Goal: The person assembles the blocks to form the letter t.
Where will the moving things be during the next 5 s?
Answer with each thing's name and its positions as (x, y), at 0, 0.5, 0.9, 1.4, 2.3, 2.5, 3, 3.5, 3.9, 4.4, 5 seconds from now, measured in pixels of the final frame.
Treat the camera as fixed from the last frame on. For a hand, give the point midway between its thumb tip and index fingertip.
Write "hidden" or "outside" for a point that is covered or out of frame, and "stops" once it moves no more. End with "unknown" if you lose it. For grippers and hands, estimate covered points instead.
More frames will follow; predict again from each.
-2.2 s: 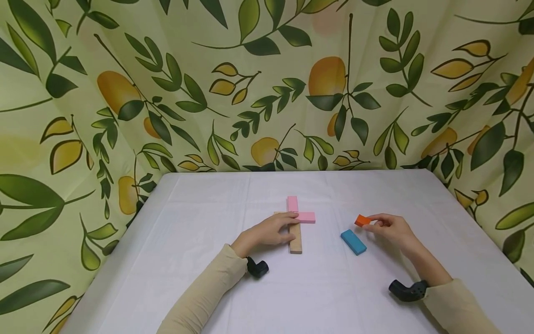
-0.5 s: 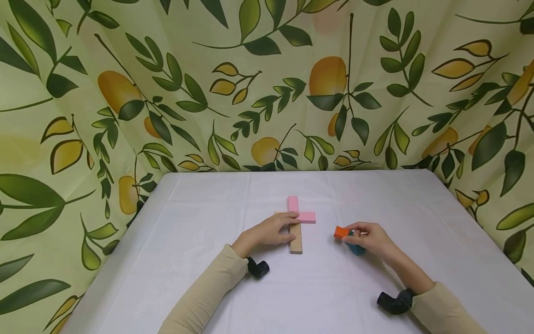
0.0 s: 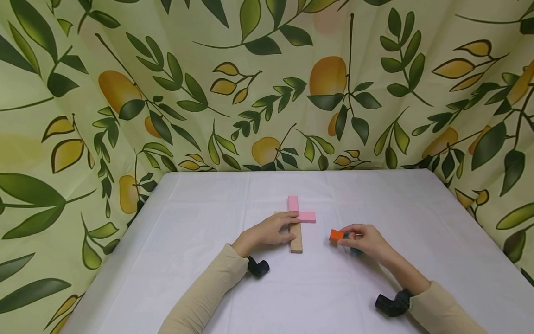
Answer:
small orange block: (336, 237) (333, 238) (329, 240) (326, 244) (319, 252) (317, 254) (314, 256) (311, 257) stops
right hand: (343, 240) (338, 242) (336, 245) (331, 248) (324, 256) (322, 257) (319, 260) (316, 260) (314, 261) stops

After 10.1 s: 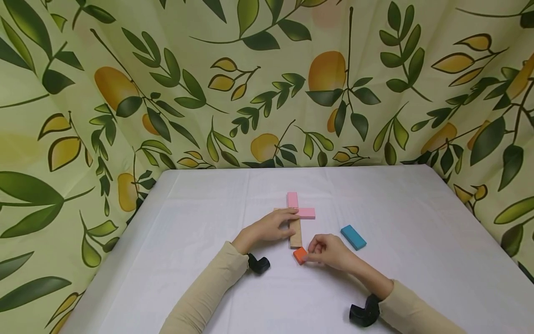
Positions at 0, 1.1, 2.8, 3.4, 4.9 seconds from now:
right hand: (310, 259) (327, 248) (357, 238) (360, 240) (361, 241)

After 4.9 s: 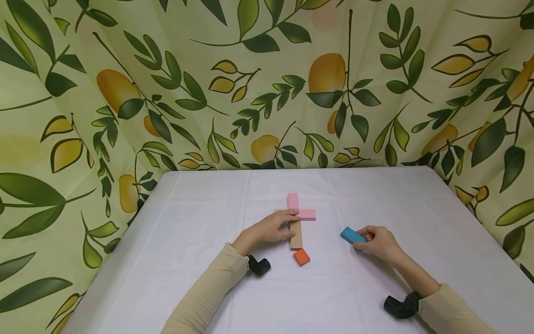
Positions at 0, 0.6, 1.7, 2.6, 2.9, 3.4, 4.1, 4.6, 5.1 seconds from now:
blue rectangular block: (354, 238) (353, 238) (347, 240) (342, 243) (342, 245) (342, 244) (339, 243) (335, 244) (331, 246)
right hand: (361, 243) (359, 243) (352, 245) (347, 248) (346, 249) (350, 251) (347, 249) (343, 249) (338, 251)

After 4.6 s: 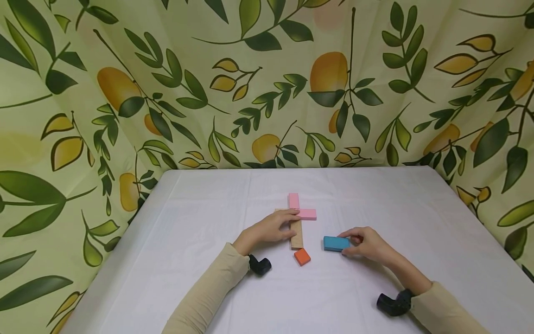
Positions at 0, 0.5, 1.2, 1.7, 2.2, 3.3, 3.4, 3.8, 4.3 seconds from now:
blue rectangular block: (336, 244) (332, 246) (327, 249) (325, 250) (324, 251) (326, 261) stops
right hand: (344, 249) (339, 251) (334, 254) (332, 255) (332, 256) (333, 267) stops

